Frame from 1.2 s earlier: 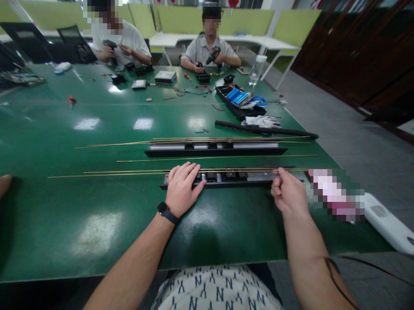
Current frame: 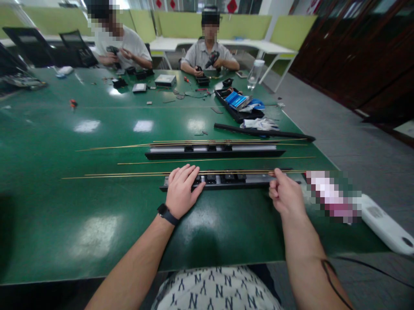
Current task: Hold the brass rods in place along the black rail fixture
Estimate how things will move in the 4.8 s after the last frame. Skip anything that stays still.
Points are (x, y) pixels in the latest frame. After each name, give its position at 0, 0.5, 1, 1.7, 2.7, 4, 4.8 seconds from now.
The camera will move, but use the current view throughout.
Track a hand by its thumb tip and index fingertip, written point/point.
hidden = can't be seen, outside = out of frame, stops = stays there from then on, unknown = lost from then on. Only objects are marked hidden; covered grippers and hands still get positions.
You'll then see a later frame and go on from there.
long thin brass rod: (208, 173) (211, 173) (216, 172) (219, 172) (224, 172) (230, 171) (234, 171)

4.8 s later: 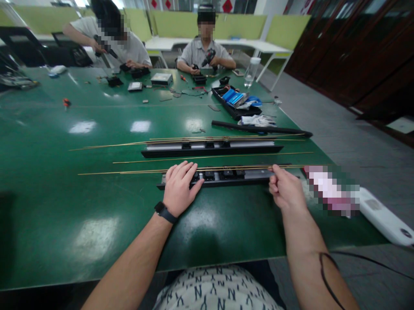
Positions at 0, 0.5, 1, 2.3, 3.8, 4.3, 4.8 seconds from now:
long thin brass rod: (232, 168) (235, 168) (238, 168) (245, 168) (240, 167) (231, 168) (221, 169)
right hand: (272, 164)/(271, 169) (272, 164)/(273, 169) (273, 164)/(272, 168) (280, 163)/(278, 168) (267, 164)/(267, 170) (263, 164)/(263, 170) (261, 165)/(259, 170)

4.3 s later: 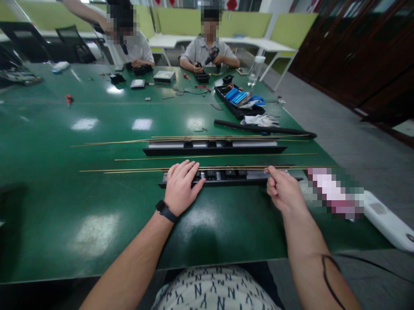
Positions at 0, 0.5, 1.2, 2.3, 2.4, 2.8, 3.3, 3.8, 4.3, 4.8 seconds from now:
long thin brass rod: (233, 168) (223, 168) (214, 169) (201, 168) (199, 169) (195, 169) (191, 169) (187, 169) (183, 170) (180, 170)

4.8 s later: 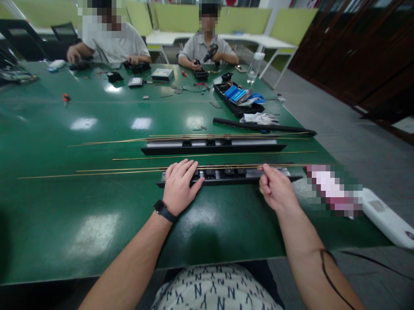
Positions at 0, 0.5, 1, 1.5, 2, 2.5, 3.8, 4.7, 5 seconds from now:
long thin brass rod: (179, 169) (176, 170) (171, 170) (169, 170) (168, 170) (179, 169) (188, 169) (184, 169) (179, 169)
right hand: (261, 163)/(259, 168) (262, 162)/(259, 168) (261, 162)/(259, 169) (263, 161)/(260, 168) (259, 162)/(258, 168) (259, 163)/(257, 168) (276, 162)/(274, 168) (266, 161)/(264, 168) (265, 160)/(263, 167)

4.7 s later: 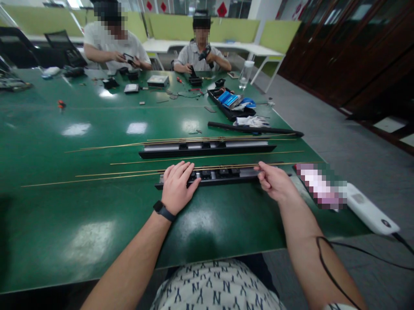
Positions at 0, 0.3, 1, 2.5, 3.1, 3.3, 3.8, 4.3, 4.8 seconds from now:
long thin brass rod: (181, 171) (176, 172) (171, 173) (171, 173) (171, 174) (171, 174) (180, 173) (186, 172) (195, 172)
right hand: (258, 161)/(256, 168) (257, 160)/(255, 167) (254, 157)/(253, 166) (255, 159)/(254, 169) (256, 159)/(254, 169) (256, 160)/(256, 170) (260, 160)/(259, 168) (263, 160)/(262, 168) (266, 160)/(266, 167)

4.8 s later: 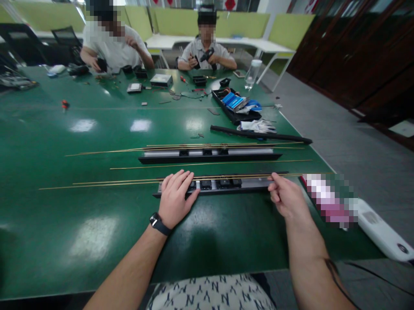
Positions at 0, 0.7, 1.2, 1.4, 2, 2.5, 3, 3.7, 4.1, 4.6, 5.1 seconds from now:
long thin brass rod: (195, 179) (199, 179) (205, 178) (204, 179) (213, 177) (214, 176) (215, 176) (217, 176) (221, 176) (226, 176) (233, 176)
right hand: (270, 172)/(270, 178) (270, 171)/(270, 178) (275, 170)/(275, 178) (270, 171)/(270, 178) (278, 171)/(277, 178) stops

